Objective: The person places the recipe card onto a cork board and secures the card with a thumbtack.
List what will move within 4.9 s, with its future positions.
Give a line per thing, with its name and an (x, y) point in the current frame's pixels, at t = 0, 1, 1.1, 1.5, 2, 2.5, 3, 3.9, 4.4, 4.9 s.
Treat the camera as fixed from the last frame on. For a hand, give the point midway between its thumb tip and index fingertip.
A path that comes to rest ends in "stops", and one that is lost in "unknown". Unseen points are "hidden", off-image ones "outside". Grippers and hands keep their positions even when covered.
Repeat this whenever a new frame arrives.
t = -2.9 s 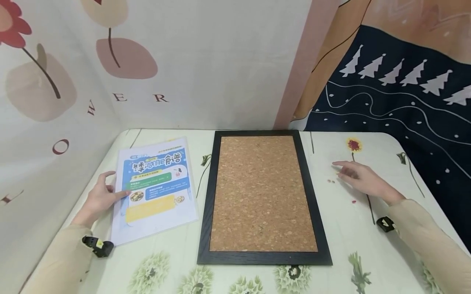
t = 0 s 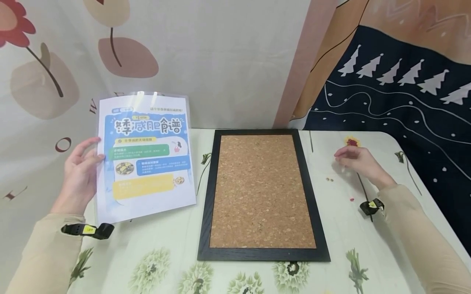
laminated recipe card: (146, 156) (171, 155) (175, 156) (186, 159) (204, 164) (222, 168) (239, 174) (253, 180) (258, 180) (261, 182)
yellow thumbtack: (336, 157) (325, 141) (324, 140) (319, 133) (308, 126) (296, 123) (283, 128) (270, 137) (266, 136) (261, 138)
left hand: (94, 146) (122, 145) (126, 146) (140, 150) (160, 154) (181, 157) (199, 161) (215, 166) (215, 162) (220, 165)
right hand: (331, 157) (320, 140) (319, 139) (314, 132) (304, 125) (292, 122) (278, 125) (264, 136) (260, 136) (255, 138)

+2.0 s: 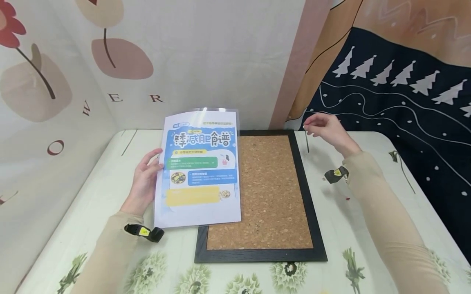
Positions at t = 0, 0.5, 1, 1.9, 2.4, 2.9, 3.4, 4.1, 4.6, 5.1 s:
laminated recipe card: (200, 166) (219, 170) (236, 175) (250, 181) (255, 181) (258, 183) stops
yellow thumbtack: (304, 127) (292, 124) (280, 129) (266, 137) (263, 137) (258, 138) (252, 140) stops
left hand: (155, 156) (177, 159) (196, 162) (212, 167) (212, 164) (216, 166) (217, 166) (215, 165) (212, 166) (217, 172)
right hand: (300, 125) (288, 122) (275, 126) (260, 137) (256, 137) (251, 139) (246, 138) stops

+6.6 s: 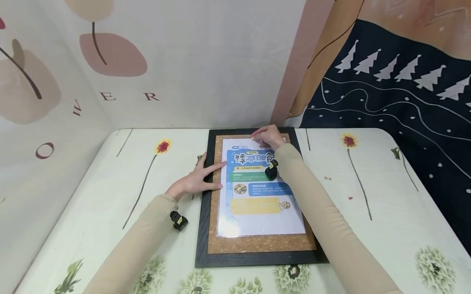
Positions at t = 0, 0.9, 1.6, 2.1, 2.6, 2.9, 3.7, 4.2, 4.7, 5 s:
right hand: (246, 136) (246, 136) (246, 137) (248, 139) (256, 148) (260, 152) (271, 159) (281, 164) (294, 169) (301, 170)

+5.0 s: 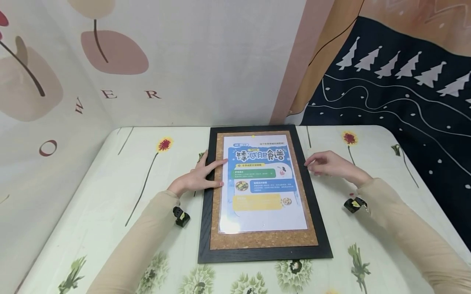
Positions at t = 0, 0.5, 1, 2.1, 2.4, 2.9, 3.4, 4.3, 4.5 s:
pink thumbtack: (352, 195) (352, 195) (352, 195) (352, 195) (350, 193) (346, 191) (342, 187) (328, 179) (325, 177)
right hand: (302, 167) (311, 167) (326, 170) (349, 195) (346, 194) (341, 193) (337, 189) (323, 180) (319, 178)

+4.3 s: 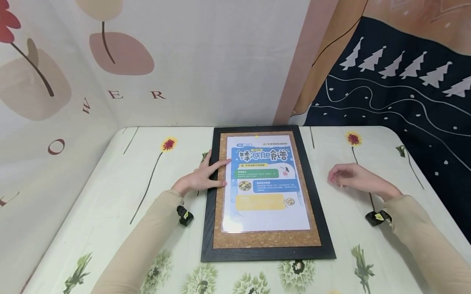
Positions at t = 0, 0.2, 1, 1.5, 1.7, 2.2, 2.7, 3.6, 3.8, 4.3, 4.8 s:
pink thumbtack: (331, 180) (329, 177) (318, 165) (305, 160) (300, 160) (291, 158) (282, 155) (261, 156) (257, 158) (245, 161) (238, 164)
right hand: (326, 181) (322, 179) (310, 165) (298, 160) (293, 159) (283, 158) (276, 155) (254, 159) (250, 161) (238, 164) (230, 166)

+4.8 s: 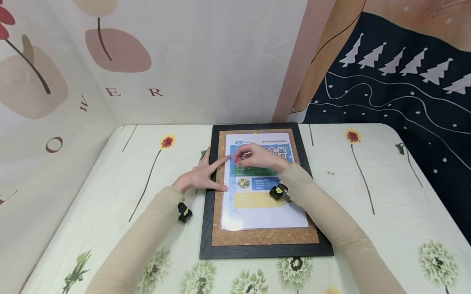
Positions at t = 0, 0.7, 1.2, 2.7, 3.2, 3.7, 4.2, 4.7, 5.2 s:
pink thumbtack: (236, 162) (228, 169) stops
right hand: (228, 164) (220, 171) stops

